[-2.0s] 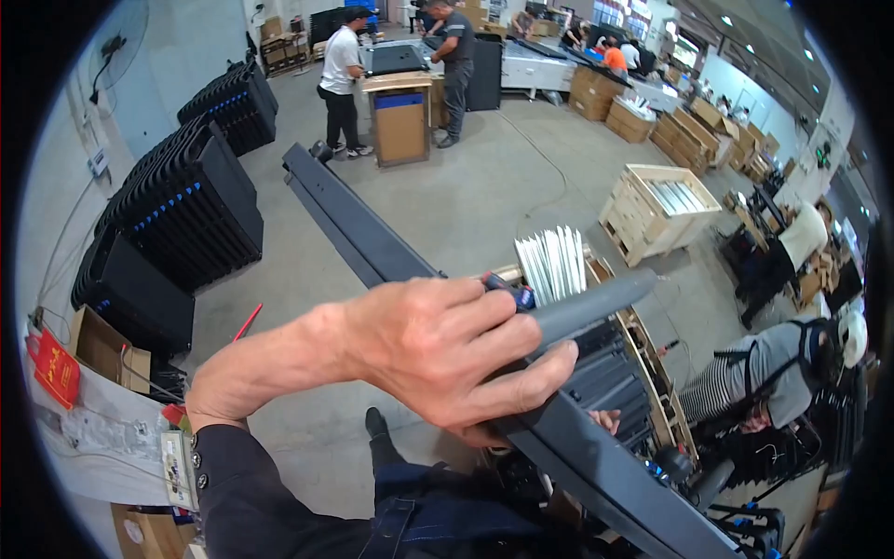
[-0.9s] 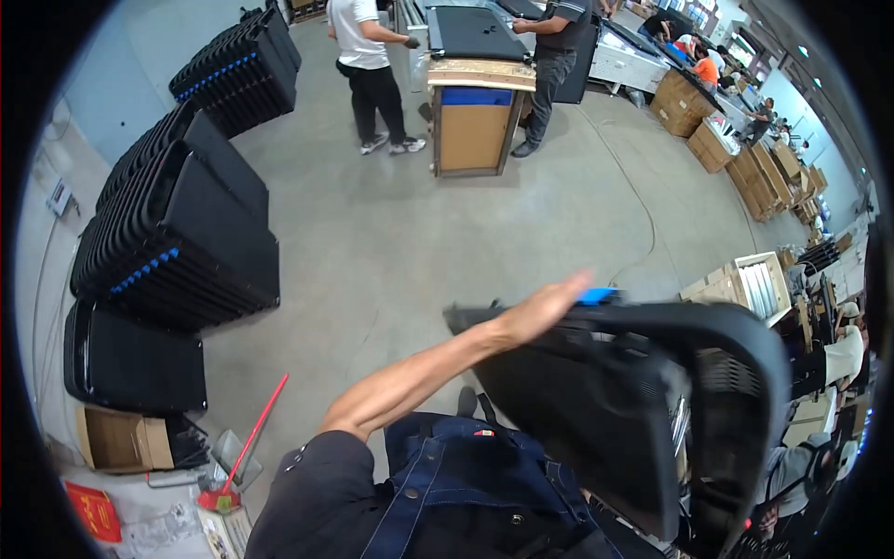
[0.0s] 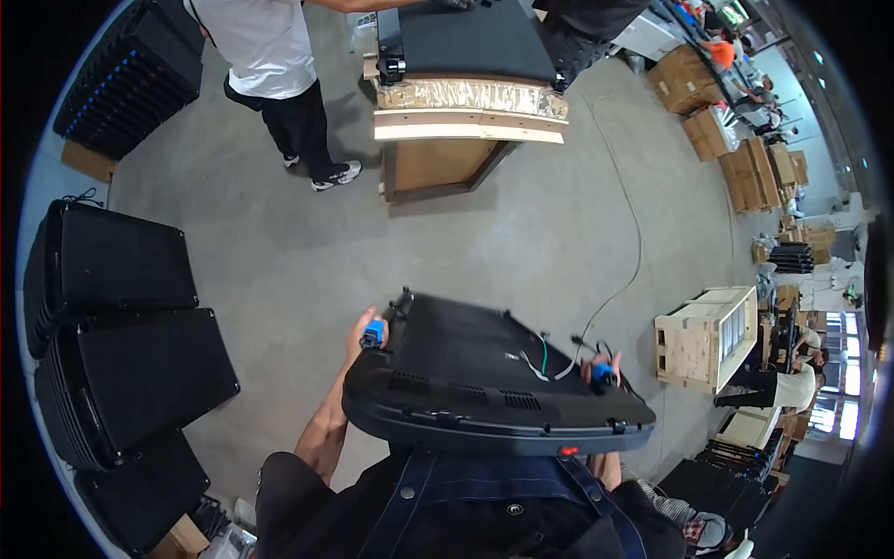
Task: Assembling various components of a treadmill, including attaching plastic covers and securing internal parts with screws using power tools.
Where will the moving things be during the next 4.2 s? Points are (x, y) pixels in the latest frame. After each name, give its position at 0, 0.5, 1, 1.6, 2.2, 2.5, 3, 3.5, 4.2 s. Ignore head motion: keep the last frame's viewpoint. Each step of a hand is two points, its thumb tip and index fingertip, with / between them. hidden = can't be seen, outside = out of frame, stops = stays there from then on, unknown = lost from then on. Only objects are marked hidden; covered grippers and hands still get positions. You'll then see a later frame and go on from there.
assembled black treadmill base: (496, 380) (497, 220) (489, 185) (495, 298) stops
left hand: (373, 307)/(375, 333) (364, 229)/(377, 229) (367, 189)/(372, 192) (404, 390)/(394, 392) (439, 520)/(432, 515) outside outside outside outside
right hand: (621, 354)/(593, 367) (578, 188)/(557, 196) (522, 360)/(512, 368) (347, 471)/(333, 467) (370, 532)/(364, 526) outside outside outside outside

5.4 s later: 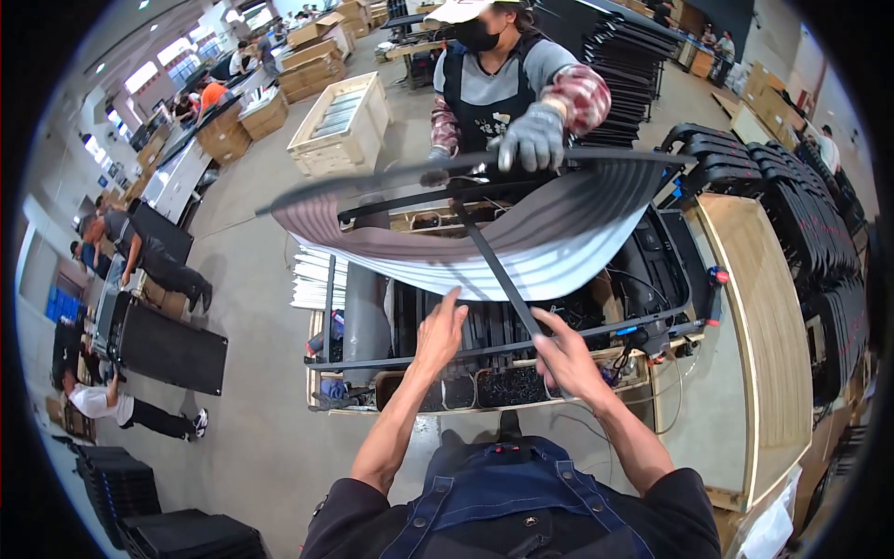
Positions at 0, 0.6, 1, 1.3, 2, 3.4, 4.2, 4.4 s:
black metal support bar: (499, 273) (468, 285) (477, 287) (474, 289) hidden hidden hidden hidden
treadmill running deck with belt: (475, 217) (475, 217) (475, 217) (471, 232) (481, 266) (471, 277) (511, 288) (502, 283)
left hand: (463, 308)/(455, 288) (456, 332)/(456, 327) (372, 275)/(382, 262) (361, 232)/(370, 243) (377, 335)/(388, 336) (359, 367)/(376, 354) (352, 355)/(367, 350) (342, 355)/(353, 352)
right hand: (540, 340)/(535, 315) (469, 301)/(473, 281) (481, 302)/(486, 283) (479, 308)/(490, 289) (661, 268)/(660, 287) (654, 311)/(653, 316) (639, 328)/(644, 325) (635, 330)/(645, 328)

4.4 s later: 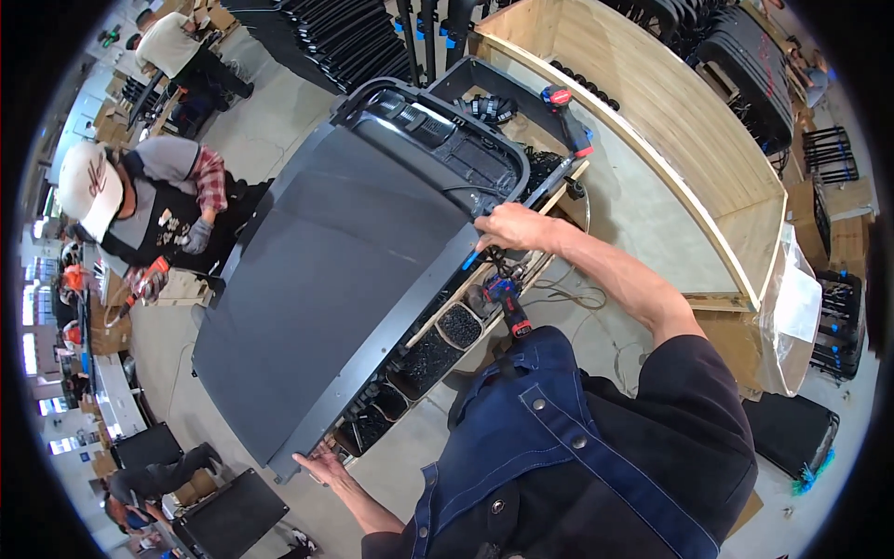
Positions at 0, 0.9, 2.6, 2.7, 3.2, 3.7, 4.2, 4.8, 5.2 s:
treadmill running deck with belt: (335, 293) (317, 297) stops
black pneumatic screwdriver: (576, 189) (573, 195) (385, 353) (380, 359) (403, 352) (383, 363) (291, 411) (277, 427) (306, 398)
black bolt: hidden hidden (377, 401) (375, 403) (413, 389) (382, 395) (334, 394) hidden hidden
left hand: (291, 455)/(297, 441) (437, 462)/(446, 466) (392, 402)/(393, 399) (395, 404)/(396, 399) (412, 401)/(407, 386) (382, 401)/(375, 397) (344, 380)/(357, 373) (329, 412)/(341, 401) (342, 417)/(354, 403)
right hand: (480, 251)/(493, 233) (570, 212)/(585, 204) (396, 351)/(376, 306) (389, 353)/(369, 310) (405, 330)/(393, 303) (383, 325)/(380, 300) (313, 398)/(288, 377) (315, 420)/(291, 413) (335, 399)/(317, 377)

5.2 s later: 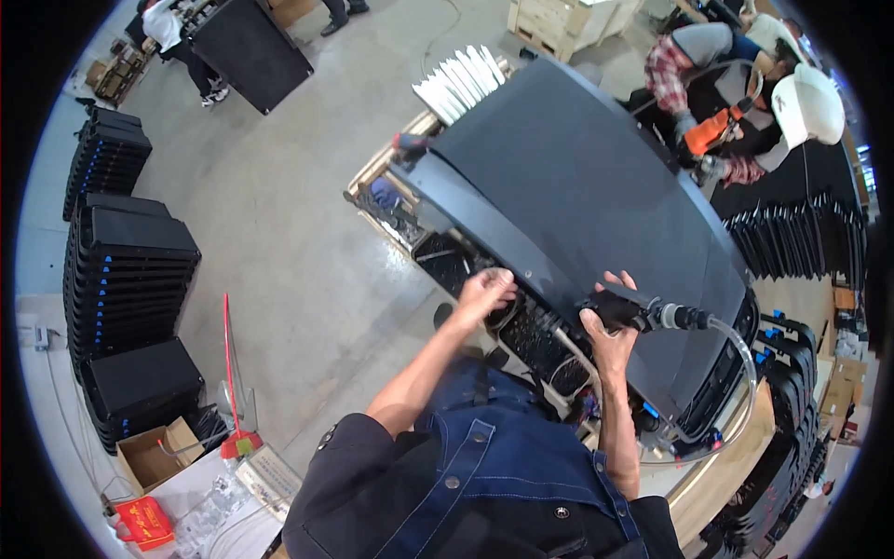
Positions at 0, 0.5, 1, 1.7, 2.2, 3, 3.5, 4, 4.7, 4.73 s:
small silver wrench: (435, 275) (436, 306) (438, 339) (489, 391) (522, 345) (538, 332) (540, 347) (537, 336) stops
left hand: (508, 275)/(506, 275) (444, 259)/(447, 249) (443, 326)/(452, 316) (505, 337)/(500, 332) (502, 344)/(507, 329) (538, 339)/(535, 326) (562, 300)/(564, 305) stops
right hand: (585, 312)/(608, 293) (490, 323)/(493, 317) (489, 316)/(490, 312) (519, 333)/(514, 324) (523, 343)/(525, 333) (546, 342)/(545, 332) (586, 319)/(616, 262) (596, 321)/(620, 278) (586, 327)/(616, 266) (586, 329)/(619, 262)

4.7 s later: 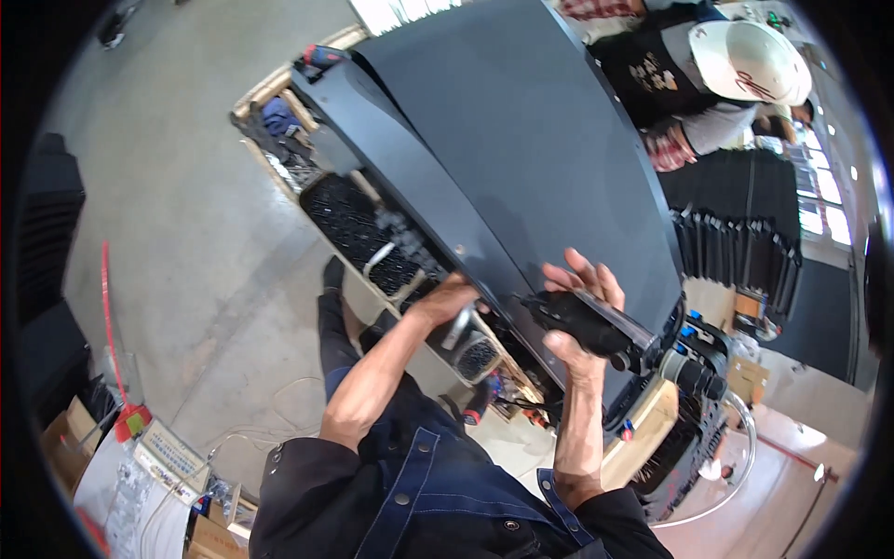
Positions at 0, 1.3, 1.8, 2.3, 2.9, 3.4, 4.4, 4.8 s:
black pneumatic screwdriver: (590, 326) (550, 506) (563, 452) (546, 434) (558, 435) stops
orange pneumatic screwdriver: hidden hidden (551, 424) (551, 424) (551, 424) (553, 442) (586, 525) (635, 517)
small silver wrench: (455, 330) hidden hidden hidden hidden hidden (350, 211) (350, 211)
left hand: (495, 282)/(498, 283) (330, 128)/(359, 136) (344, 240)/(343, 258) (365, 354)/(352, 356) (406, 313)/(398, 307) (420, 324)/(425, 308) (433, 306)/(437, 311) (466, 341)/(463, 353)
right hand: (547, 346)/(595, 263) (564, 497)/(558, 499) (555, 441)/(560, 443) (539, 429)/(545, 433) (505, 416)/(513, 416) (523, 427)/(527, 427) (578, 533)/(579, 514) (596, 502)/(614, 484)

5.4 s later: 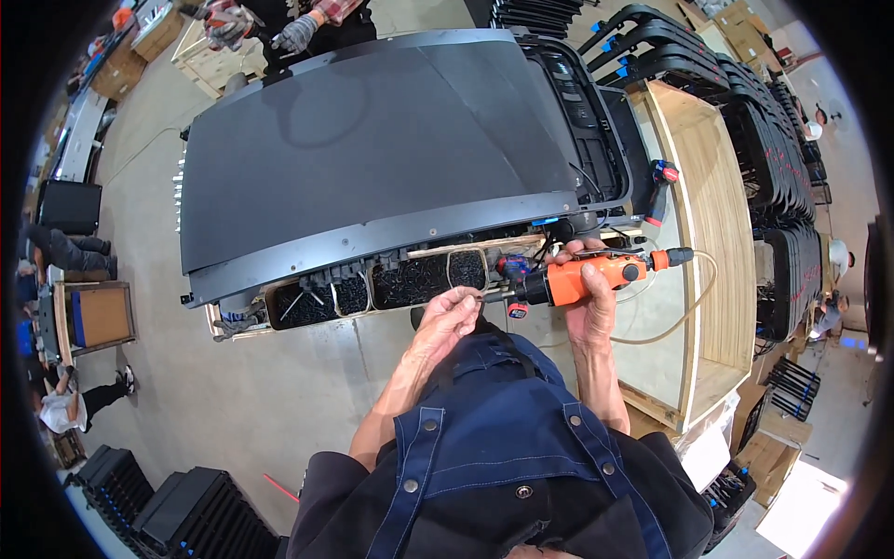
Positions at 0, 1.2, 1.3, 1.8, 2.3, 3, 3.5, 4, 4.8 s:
orange pneumatic screwdriver: (587, 277) (666, 165) (655, 151) (643, 149) (653, 155) (674, 186) (591, 204) (401, 181) (384, 170)
left hand: (472, 300)/(479, 296) (553, 209)/(569, 221) (557, 216)/(572, 228) (548, 263)/(558, 262) (552, 262)/(554, 260) (522, 250)/(530, 250) (470, 250)/(472, 251) (417, 238)/(433, 242) (402, 271)/(417, 273)
right hand: (588, 269)/(590, 241) (605, 195)/(621, 165) (596, 185)/(606, 158) (589, 188)/(598, 161) (602, 184)/(612, 161) (637, 201)/(634, 169) (573, 211)/(579, 186) (440, 212)/(453, 174) (425, 210)/(433, 171)

